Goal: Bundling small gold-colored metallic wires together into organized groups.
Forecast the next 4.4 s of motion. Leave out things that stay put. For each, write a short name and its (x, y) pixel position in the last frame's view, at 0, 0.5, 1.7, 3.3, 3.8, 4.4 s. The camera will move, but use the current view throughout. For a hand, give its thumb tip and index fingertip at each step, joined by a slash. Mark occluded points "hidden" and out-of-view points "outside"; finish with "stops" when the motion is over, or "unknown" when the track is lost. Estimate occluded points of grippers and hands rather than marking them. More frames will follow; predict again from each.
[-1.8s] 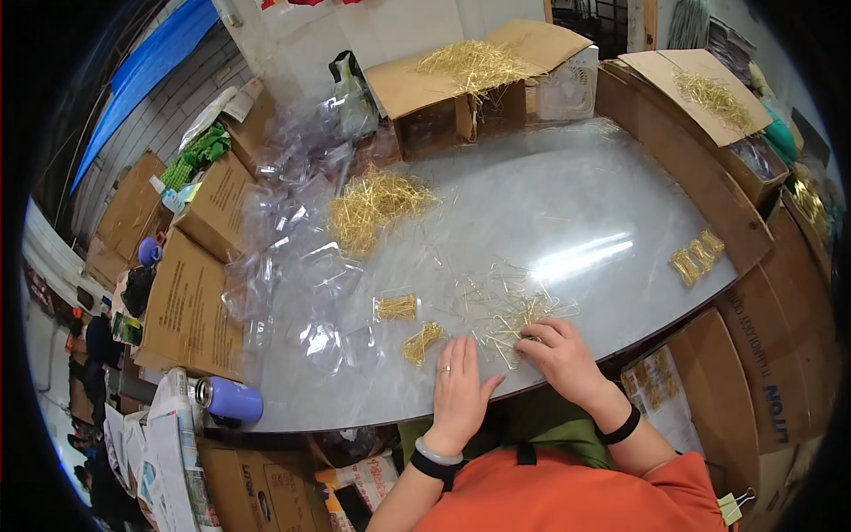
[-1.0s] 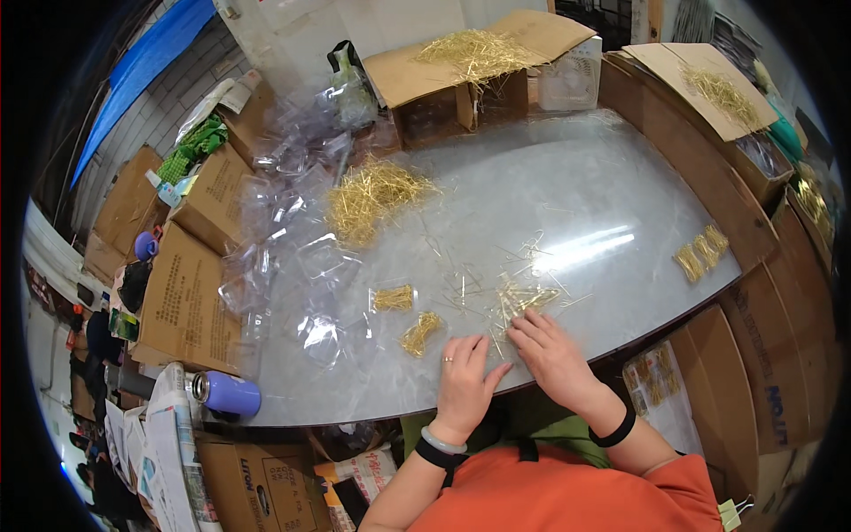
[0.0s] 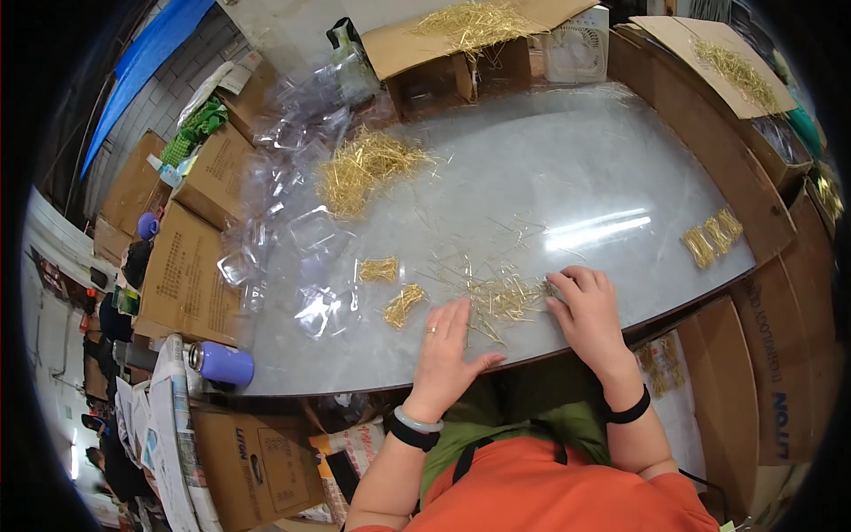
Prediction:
bunch of loose gold wires: (503, 295) (487, 298) (481, 297) (487, 301) (492, 315) (494, 322)
left hand: (496, 353)/(465, 300) (490, 343)/(465, 290) (486, 339)/(461, 294) (499, 337)/(464, 293) (493, 344)/(471, 304) (485, 344)/(482, 313)
right hand: (549, 303)/(554, 278) (503, 326)/(511, 290) (494, 319)/(499, 290) (515, 316)/(506, 296) (527, 329)/(519, 304) (504, 301)/(500, 270)

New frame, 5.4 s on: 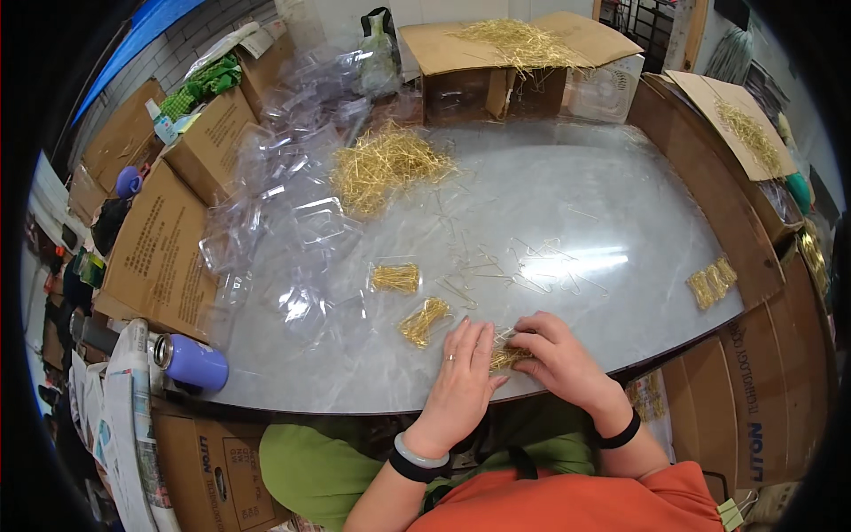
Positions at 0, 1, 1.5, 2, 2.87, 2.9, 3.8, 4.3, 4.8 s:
bunch of loose gold wires: (504, 355) (514, 356) (513, 360) (512, 352) (479, 368) (478, 368) (509, 352) (509, 354) (488, 368)
left hand: (500, 378)/(490, 326) (501, 378)/(498, 328) (503, 373)/(502, 332) (500, 378)/(499, 329) (467, 389)/(452, 351) (466, 387)/(454, 350) (497, 372)/(492, 337) (503, 383)/(495, 342) (497, 387)/(476, 324)
right hand: (515, 380)/(509, 328) (521, 380)/(514, 337) (516, 382)/(511, 333) (516, 369)/(523, 323) (504, 385)/(490, 356) (505, 385)/(489, 359) (524, 385)/(526, 370) (510, 377)/(517, 330) (496, 397)/(488, 349)

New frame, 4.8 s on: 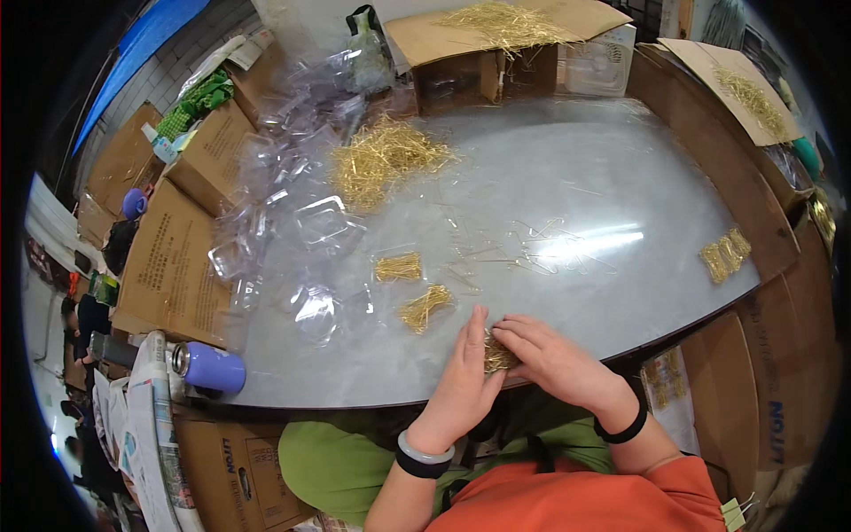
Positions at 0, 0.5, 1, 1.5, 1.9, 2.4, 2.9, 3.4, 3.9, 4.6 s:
bunch of loose gold wires: (497, 354) (492, 353) (501, 347) (500, 345) (513, 341) (513, 348) (513, 350) (512, 350) (509, 349) (480, 366)
left hand: (508, 373)/(483, 311) (490, 370)/(474, 331) (489, 375)/(483, 336) (504, 383)/(475, 326) (510, 369)/(492, 319) (507, 368)/(498, 328) (504, 369)/(496, 330) (501, 368)/(497, 320) (501, 368)/(488, 318) (466, 385)/(455, 362)
right hand: (508, 383)/(497, 335) (513, 375)/(500, 343) (515, 366)/(511, 324) (525, 364)/(511, 324) (519, 367)/(524, 306) (532, 365)/(532, 315) (537, 354)/(541, 320) (558, 335)/(555, 318) (530, 368)/(530, 331) (502, 377)/(486, 343)

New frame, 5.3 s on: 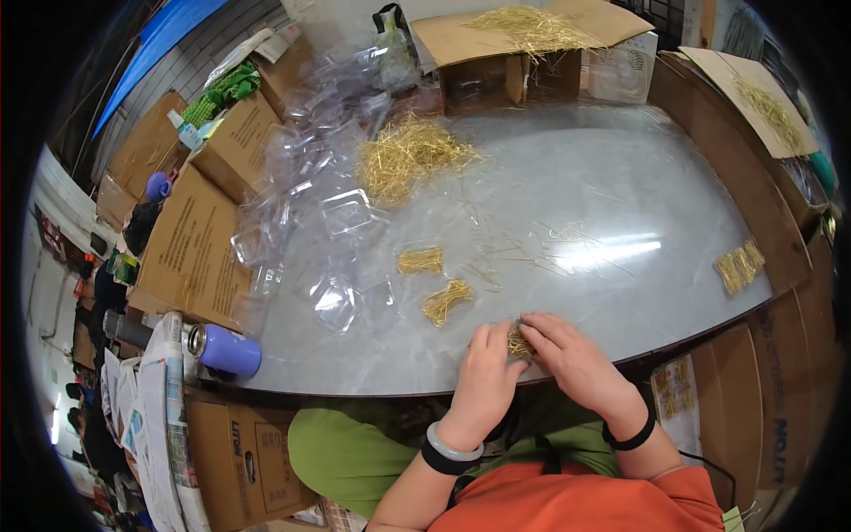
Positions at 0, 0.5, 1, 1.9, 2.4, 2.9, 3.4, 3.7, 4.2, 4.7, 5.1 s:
bunch of loose gold wires: (519, 343) (524, 340) (525, 341) (505, 389) (484, 420) (508, 342) (530, 340) (532, 345) (530, 345) (536, 345) (549, 341)
small clear plastic tray of gold wires: (447, 301) (447, 301) (447, 300) (505, 397) (480, 424) (506, 346) (531, 341) (533, 345) (532, 346) (536, 346) (547, 343)
left hand: (521, 363)/(508, 323) (503, 363)/(497, 333) (428, 316)/(425, 324) (484, 405)/(490, 407) (471, 430)/(478, 422) (487, 351)/(465, 322) (520, 363)/(510, 319) (527, 370)/(513, 324) (528, 370)/(514, 328) (530, 368)/(522, 327) (545, 364)/(531, 324)
right hand: (535, 362)/(526, 328) (556, 352)/(536, 324) (551, 350)/(534, 325) (537, 384)/(509, 361) (510, 424)/(490, 404) (533, 353)/(518, 328) (553, 360)/(551, 330) (557, 348)/(556, 325) (565, 348)/(567, 328) (555, 352)/(558, 334) (564, 353)/(559, 317)

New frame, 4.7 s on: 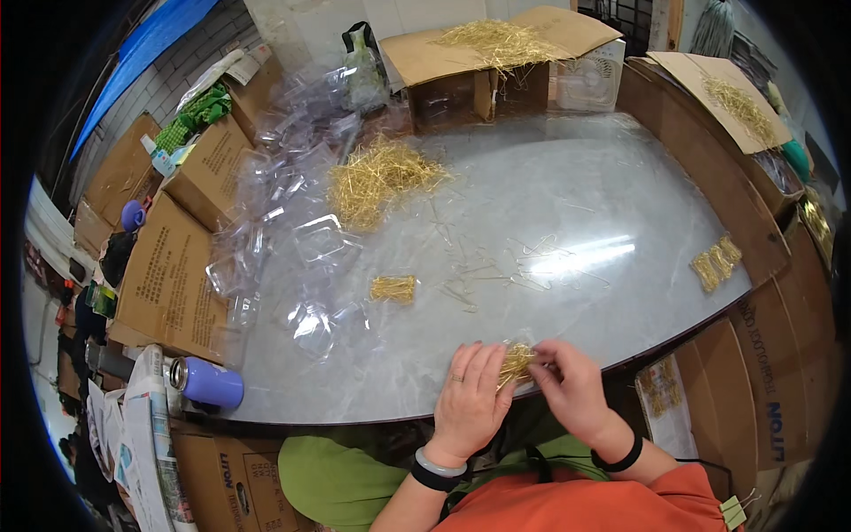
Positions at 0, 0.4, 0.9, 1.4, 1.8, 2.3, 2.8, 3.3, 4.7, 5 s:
bunch of loose gold wires: (516, 362) (529, 357) (524, 344) (519, 332) (515, 324) (516, 338) (503, 351) (531, 301) (507, 361) (510, 362)
small clear plastic tray of gold wires: (516, 363) (529, 357) (524, 344) (519, 332) (515, 324) (517, 339) (503, 352) (531, 301) (507, 363) (510, 363)
left hand: (512, 385)/(501, 345) (527, 379)/(510, 341) (520, 354)/(504, 324) (510, 350)/(498, 320) (506, 347)/(502, 331) (494, 374)/(477, 347) (522, 369)/(481, 336) (536, 343)/(503, 313) (498, 388)/(486, 344) (515, 384)/(485, 343)
right hand: (535, 367)/(537, 349) (545, 367)/(537, 332) (529, 332)/(522, 301) (518, 326)/(514, 292) (529, 291)/(518, 278) (551, 335)/(547, 322) (526, 322)/(522, 302) (541, 266)/(535, 256) (524, 344)/(520, 319) (542, 353)/(540, 331)

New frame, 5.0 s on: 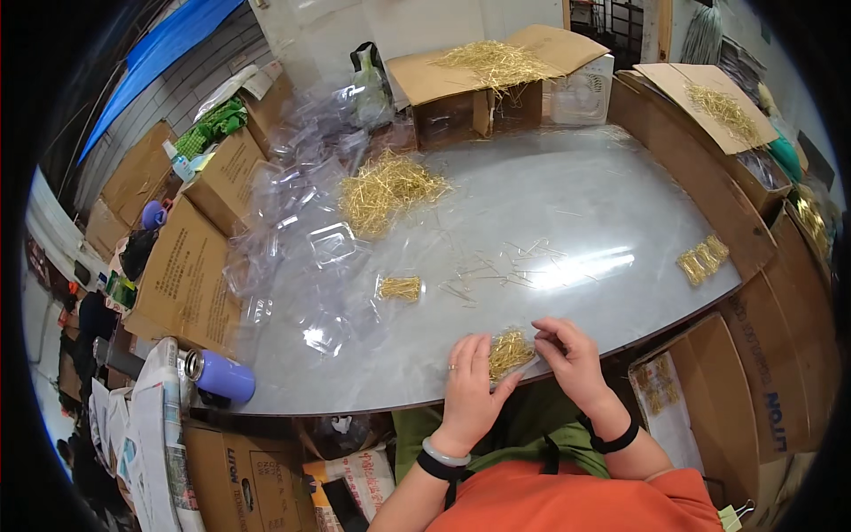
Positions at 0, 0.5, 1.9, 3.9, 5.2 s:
bunch of loose gold wires: (509, 352) (513, 354) (511, 360) (492, 369) (529, 335)
small clear plastic tray of gold wires: (509, 354) (513, 355) (511, 361) (492, 369) (529, 336)
left hand: (515, 373)/(487, 334) (508, 376)/(491, 337) (506, 379)/(494, 343) (500, 388)/(467, 327) (463, 365)/(464, 323)
right hand: (539, 344)/(537, 323) (539, 337)/(534, 327) (522, 373)/(527, 330) (498, 394)/(497, 340) (514, 356)/(526, 311)

